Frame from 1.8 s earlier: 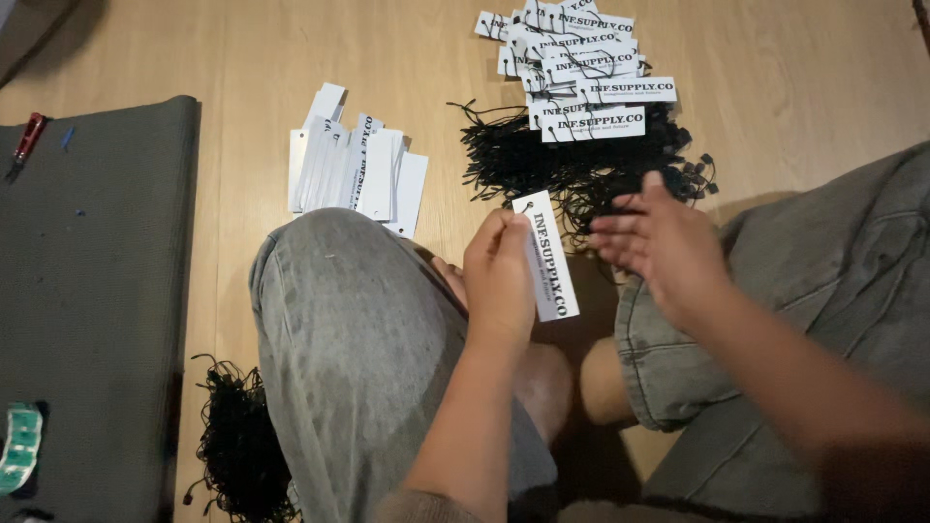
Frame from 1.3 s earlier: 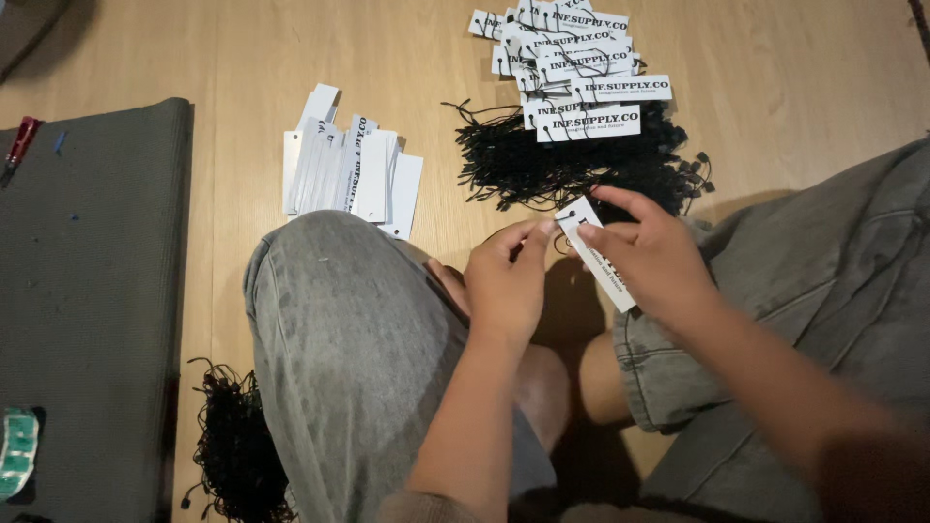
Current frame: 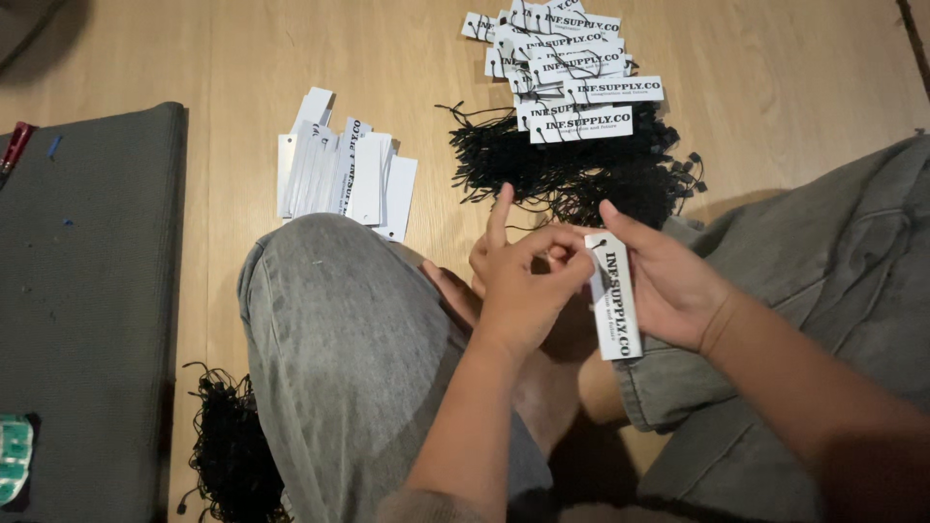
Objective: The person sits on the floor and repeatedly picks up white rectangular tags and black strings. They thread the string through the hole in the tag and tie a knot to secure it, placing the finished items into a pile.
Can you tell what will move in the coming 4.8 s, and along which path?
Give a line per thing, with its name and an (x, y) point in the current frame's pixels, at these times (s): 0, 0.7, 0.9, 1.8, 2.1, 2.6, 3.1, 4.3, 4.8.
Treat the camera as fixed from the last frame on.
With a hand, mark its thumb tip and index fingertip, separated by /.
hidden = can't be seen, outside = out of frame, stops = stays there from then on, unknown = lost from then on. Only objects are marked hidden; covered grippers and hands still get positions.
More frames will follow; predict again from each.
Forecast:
white tag with black string: (613, 295) (611, 289) (590, 273) (556, 266) (541, 228) (537, 217) (570, 271) (560, 218) (556, 211)
left hand: (586, 266)/(586, 250) (584, 258)/(588, 255) (569, 253)/(565, 243) (533, 240)/(524, 243) (528, 237)/(524, 235) (495, 219)/(488, 224) (536, 253)/(525, 263) (536, 230)/(529, 233) (530, 239)/(522, 244)
right hand: (613, 200)/(551, 232) (613, 188)/(581, 258) (603, 220)/(568, 232) (580, 243)/(581, 222) (560, 269)/(569, 251) (570, 249)/(586, 232) (582, 230)/(595, 205) (590, 220)/(582, 213) (653, 177)/(599, 195)

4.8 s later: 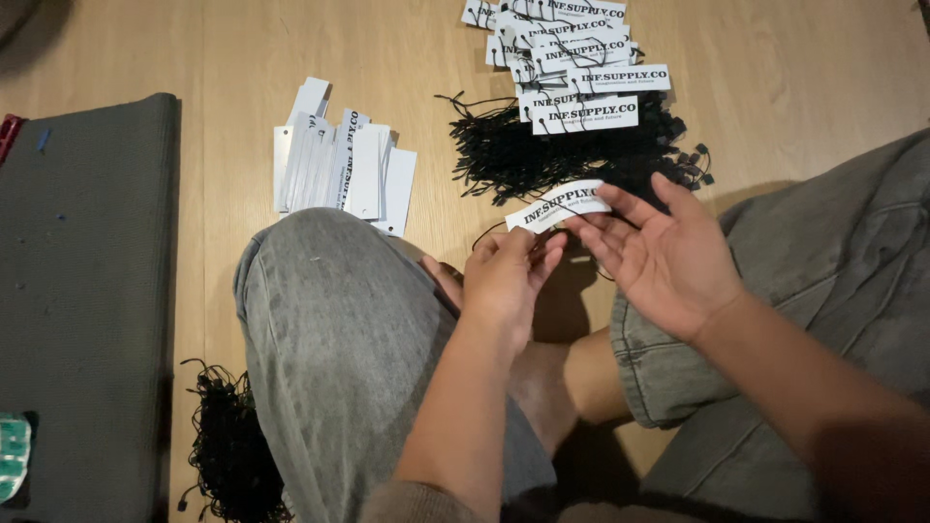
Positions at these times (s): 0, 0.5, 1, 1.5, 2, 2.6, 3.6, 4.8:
white tag with black string: (558, 206) (562, 210) (587, 230) (591, 215) (595, 216) (612, 196) (596, 79) (601, 85)
left hand: (532, 236)/(523, 241) (538, 234)/(532, 237) (542, 239)/(536, 244) (504, 222)/(515, 212) (561, 244)/(491, 183) (580, 257)/(505, 187) (584, 238)/(517, 179) (517, 232)/(502, 221)
right hand: (659, 171)/(603, 190) (642, 188)/(607, 190) (590, 227)/(612, 189) (599, 214)/(629, 180) (605, 213)/(640, 169) (621, 187)/(660, 143) (634, 74)/(627, 32) (580, 257)/(577, 233)

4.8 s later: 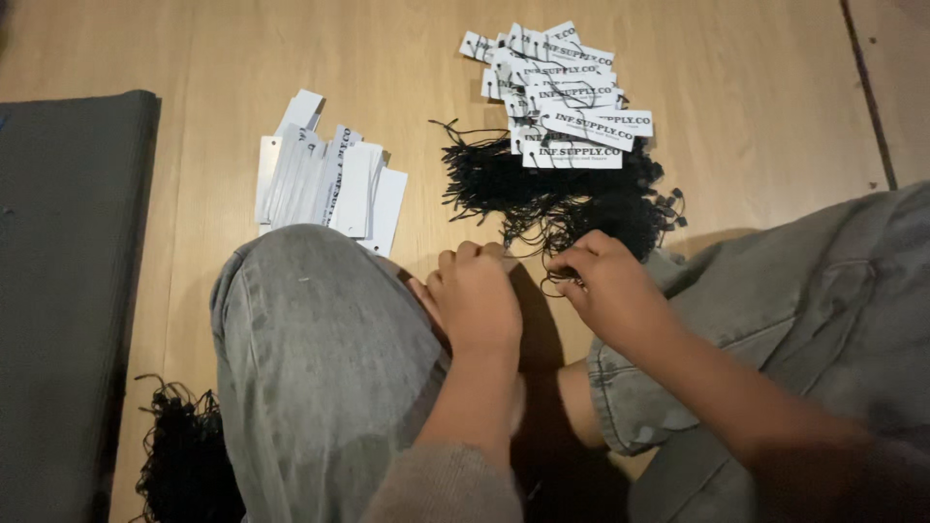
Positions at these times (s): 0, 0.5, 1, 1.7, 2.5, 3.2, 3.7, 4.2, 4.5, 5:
white printed tag: (388, 211) (388, 211) (388, 211) (388, 211) (388, 211) (389, 193) (429, 203) (447, 203) (466, 208) (565, 266)
black string: (554, 276) (564, 274) (552, 260) (551, 262) (550, 270) (557, 280) (557, 277) (560, 279) (560, 278) (588, 277)
left hand: (501, 260)/(487, 248) (512, 260)/(515, 255) (536, 252)/(537, 248) (543, 270)/(542, 266) (542, 283)/(540, 273) (435, 222)/(418, 203) (429, 230)/(414, 209) (436, 225)/(425, 196) (458, 202)/(437, 172) (570, 281)/(565, 260)
right hand: (562, 288)/(559, 264) (565, 281)/(562, 258) (560, 280)/(556, 253) (558, 274)/(550, 250) (554, 282)/(545, 278) (571, 263)/(554, 263) (572, 264)/(556, 264) (579, 264)/(562, 263) (579, 263)/(565, 259) (584, 253)/(566, 248)

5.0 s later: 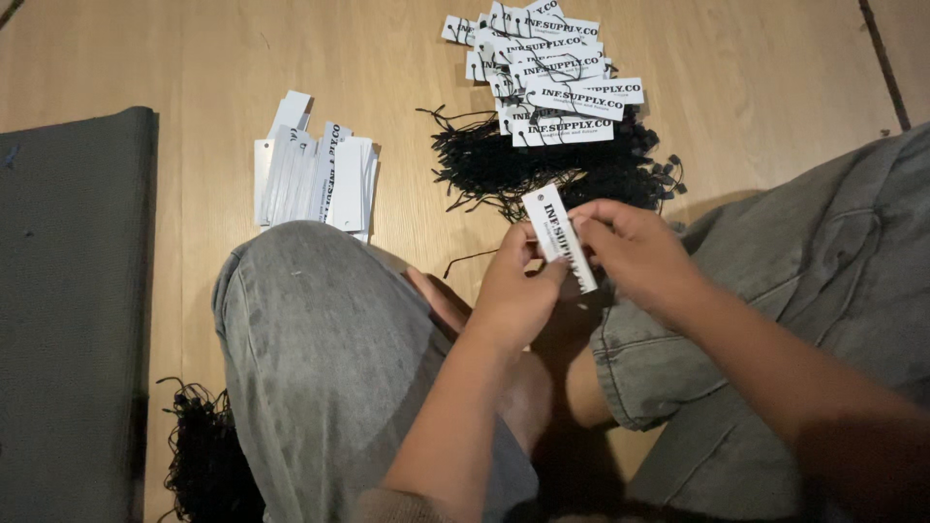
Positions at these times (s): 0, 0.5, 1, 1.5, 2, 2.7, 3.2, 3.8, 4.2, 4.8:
white printed tag: (559, 240) (551, 245) (548, 271) (553, 283) (549, 277) (546, 248) (538, 242) (577, 226) (580, 227) (579, 262)
black string: (584, 250) (578, 259) (579, 261) (581, 264) (578, 259) (570, 255) (559, 236) (539, 209) (556, 210) (566, 227)
left hand: (566, 255)/(560, 234) (556, 231)/(563, 241) (554, 245)/(541, 216) (559, 230)/(556, 216) (555, 226)/(536, 232) (547, 225)/(544, 221) (531, 224)/(526, 229) (455, 217)/(466, 223) (553, 219)/(552, 222) (558, 234)/(567, 245)
right hand: (578, 225)/(561, 221) (571, 234)/(556, 226) (571, 230)/(557, 227) (564, 231)/(543, 232) (568, 228)/(550, 230) (565, 227)/(549, 226) (577, 211)/(562, 217) (580, 220)/(567, 227) (588, 225)/(576, 213) (596, 209)/(573, 178)

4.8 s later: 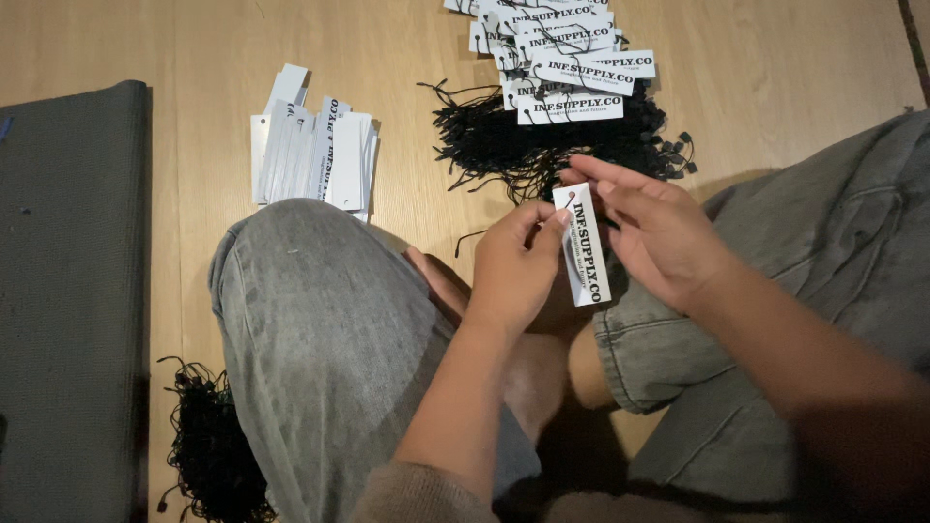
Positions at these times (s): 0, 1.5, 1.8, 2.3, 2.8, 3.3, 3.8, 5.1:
white printed tag: (583, 244) (557, 225) (565, 226) (599, 252) (561, 239) (533, 194) (566, 220) (549, 198)
black string: (570, 208) (522, 209) (530, 210) (566, 215) (572, 195) (522, 209) (560, 239) (535, 208)
left hand: (561, 216)/(570, 227) (534, 209)/(542, 223) (545, 222)/(559, 231) (567, 201)/(582, 221) (539, 197)/(548, 221) (489, 207)/(498, 198) (516, 194)/(514, 199) (502, 195)/(499, 197)
right hand: (601, 189)/(578, 158) (559, 217)/(545, 235) (560, 217)/(553, 247) (603, 182)/(569, 235) (609, 174)/(585, 171) (553, 229)/(545, 216) (581, 213)/(577, 204) (567, 217)/(557, 210)

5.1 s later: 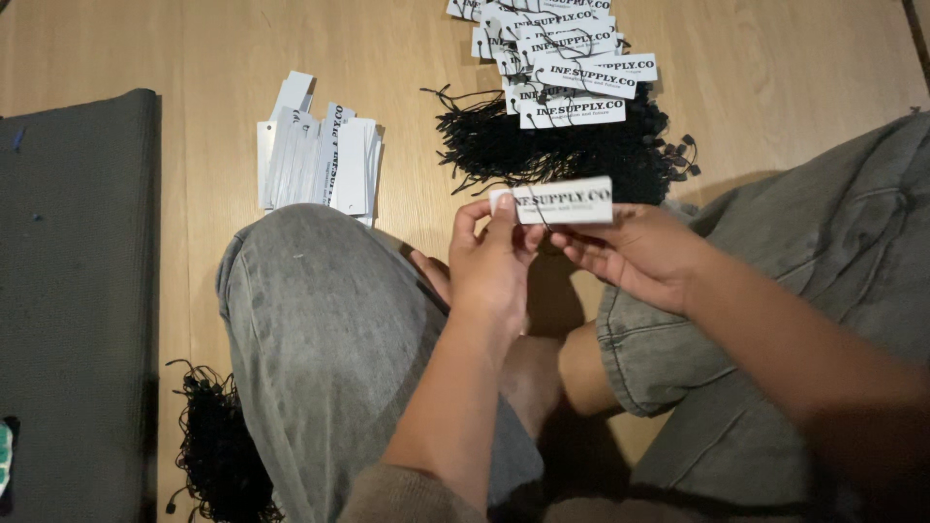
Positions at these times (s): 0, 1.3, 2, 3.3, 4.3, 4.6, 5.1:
white printed tag: (552, 202) (566, 208) (576, 74) (583, 77) stops
black string: (538, 212) (560, 192) (558, 73) stops
white tag with punched hole: hidden hidden hidden hidden (363, 131) (376, 140) (525, 248)
plain white tag: hidden hidden hidden (392, 123) (403, 153) stops
black string: hidden hidden hidden (520, 223) (515, 218) (517, 224) (556, 241)
left hand: (505, 200)/(502, 201) (553, 213)/(550, 210) (566, 84)/(562, 100) (395, 191)/(374, 164) (391, 156)/(375, 164) (368, 143)/(328, 102) (522, 208)/(531, 191)
right hand: (570, 221)/(560, 214) (571, 204)/(572, 178) (577, 200)/(576, 198) (557, 228)/(548, 224) (553, 270)/(551, 249) (577, 287)/(566, 270) (576, 269)/(572, 270)

